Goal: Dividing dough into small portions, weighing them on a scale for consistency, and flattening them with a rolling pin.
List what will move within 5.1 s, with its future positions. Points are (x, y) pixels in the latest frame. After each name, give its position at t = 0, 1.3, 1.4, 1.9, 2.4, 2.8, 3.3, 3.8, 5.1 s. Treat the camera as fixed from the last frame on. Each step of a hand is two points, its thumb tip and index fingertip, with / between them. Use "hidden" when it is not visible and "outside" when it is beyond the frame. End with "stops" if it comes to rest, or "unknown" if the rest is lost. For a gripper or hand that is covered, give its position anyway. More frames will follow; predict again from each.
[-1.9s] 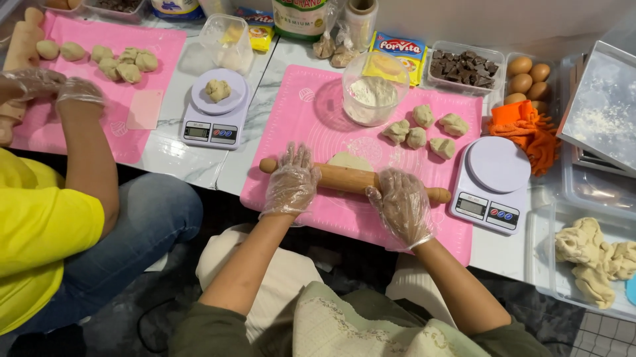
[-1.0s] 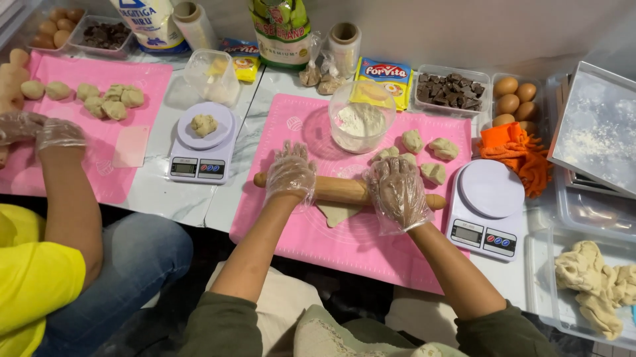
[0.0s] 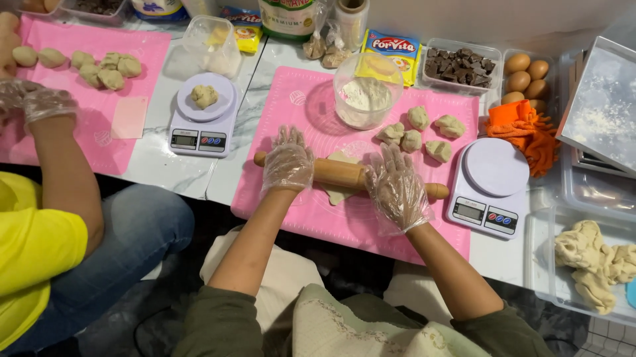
wooden rolling pin: (349, 176) (351, 165) (351, 161) (351, 152) (353, 144) stops
small piece of dough: (340, 178) (340, 178) (340, 178) (340, 178) (342, 175) (349, 182) (361, 174) (357, 180) (344, 179)
left hand: (309, 150)/(300, 133) (312, 133)/(300, 130) (315, 124)/(300, 111) (317, 115)/(307, 93) (342, 178)/(319, 167) (350, 178)/(339, 168) (370, 177)/(363, 172) (363, 171)/(354, 166) (344, 168)/(336, 149)
right hand: (368, 173)/(376, 153) (369, 156)/(383, 148) (372, 154)/(387, 145) (356, 168)/(372, 149) (359, 152)/(372, 143) (358, 186)/(358, 178) (360, 186)/(366, 181) (374, 187)/(375, 182) (352, 177)/(353, 160)

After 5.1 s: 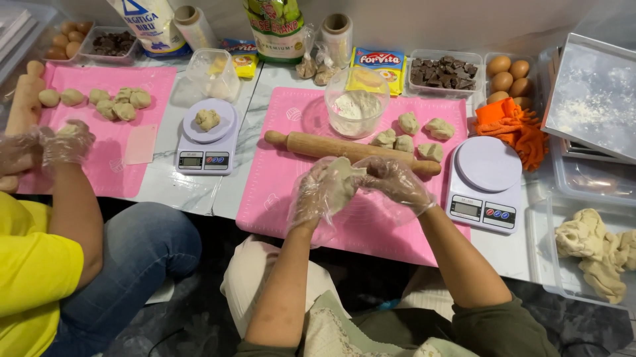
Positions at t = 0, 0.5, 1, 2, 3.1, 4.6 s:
small piece of dough: (340, 182) (329, 182) (344, 194) (350, 189) (347, 194) (344, 185)
left hand: (341, 174)/(332, 157) (333, 169)/(337, 163) (316, 161)/(355, 176) (344, 154)/(349, 175) (349, 195)/(341, 185) (333, 157)/(349, 165)
right hand: (350, 182)/(350, 167) (351, 182)/(355, 171) (338, 186)/(340, 178) (378, 156)/(361, 155) (363, 151)/(362, 151) (371, 189)/(366, 183)

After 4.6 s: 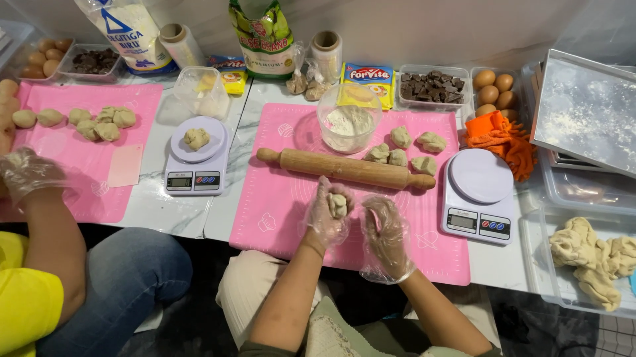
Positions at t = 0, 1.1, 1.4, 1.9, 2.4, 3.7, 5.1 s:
small piece of dough: (337, 205) (343, 212) (353, 211) (345, 214) (342, 210) (349, 222) (341, 208)
left hand: (325, 178)/(341, 186) (326, 187)/(352, 199) (330, 191)/(361, 194) (349, 190)/(352, 200) (328, 192)/(353, 191) (351, 197)/(353, 208) (333, 189)/(344, 200)
right hand: (365, 210)/(359, 205) (335, 223)/(341, 204) (341, 216)/(347, 210) (358, 204)/(361, 187) (345, 220)/(343, 209) (379, 206)/(370, 205) (348, 214)/(348, 201)

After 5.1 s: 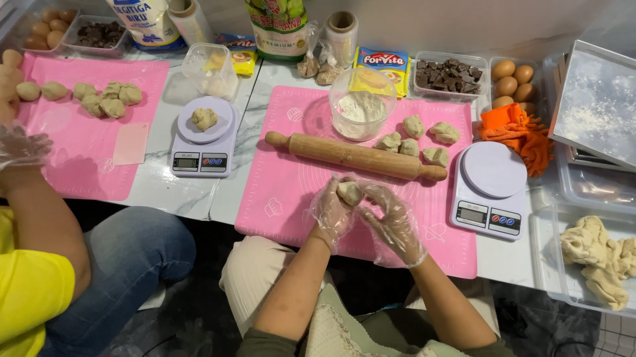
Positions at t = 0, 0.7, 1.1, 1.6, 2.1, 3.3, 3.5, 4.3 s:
wooden rolling pin: (355, 157) (352, 155) (353, 162) (366, 188) (366, 194) (362, 190) (351, 182) (362, 159)
left hand: (341, 175)/(352, 186) (325, 180)/(318, 170) (309, 160)/(312, 137) (318, 201)/(316, 176) (322, 187)/(314, 181) (330, 194)/(321, 184) (324, 191)/(307, 179) (356, 194)/(350, 192)
right hand: (356, 200)/(356, 187) (377, 175)/(376, 161) (379, 183)/(390, 161) (406, 213)/(411, 186) (388, 194)/(407, 194) (382, 208)/(393, 183) (372, 206)/(382, 176) (384, 191)/(394, 169)

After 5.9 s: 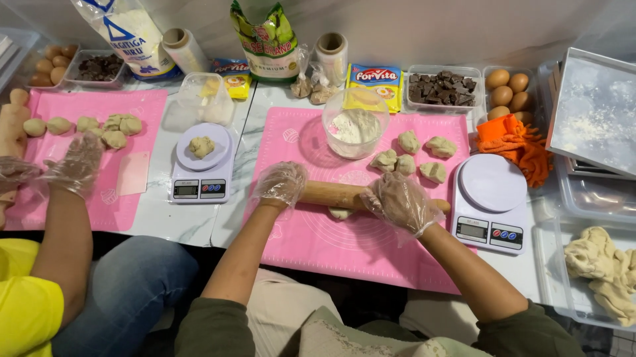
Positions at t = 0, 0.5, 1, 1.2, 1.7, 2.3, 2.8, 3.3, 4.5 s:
wooden rolling pin: (351, 197) (349, 214) (352, 223) (353, 218) (356, 193) (353, 206) (350, 229) (352, 216) (355, 190)
left hand: (306, 179)/(299, 179) (304, 204)/(300, 197) (310, 215)/(304, 206) (308, 199)/(304, 194) (313, 163)/(310, 160) (309, 182)/(305, 184) (303, 221)/(298, 196) (310, 195)/(301, 177) (313, 154)/(302, 136)
right hand: (374, 196)/(385, 198) (368, 217)/(378, 216) (368, 232)/(380, 221) (368, 220)/(382, 214) (383, 177)/(391, 175) (368, 200)/(370, 182) (362, 245)/(368, 218) (358, 227)/(371, 190) (369, 171)/(378, 154)

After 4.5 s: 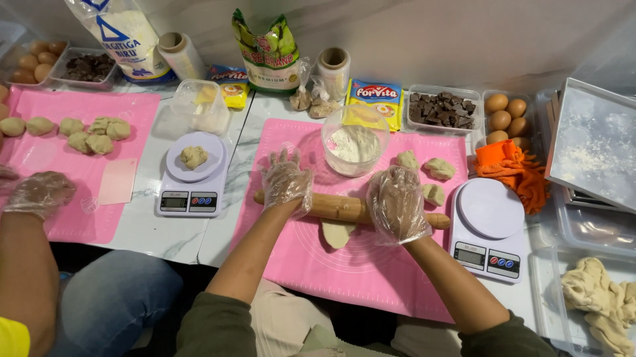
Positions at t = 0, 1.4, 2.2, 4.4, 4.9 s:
wooden rolling pin: (349, 209) (345, 226) (357, 235) (352, 208) (351, 215)
left hand: (308, 171)/(297, 151) (297, 196)/(291, 181) (300, 211)/(273, 187) (285, 173)/(307, 168) (286, 202)/(323, 185)
right hand: (364, 191)/(373, 173) (361, 228)/(363, 202) (371, 263)/(375, 234) (372, 197)/(385, 195) (372, 209)/(379, 210)

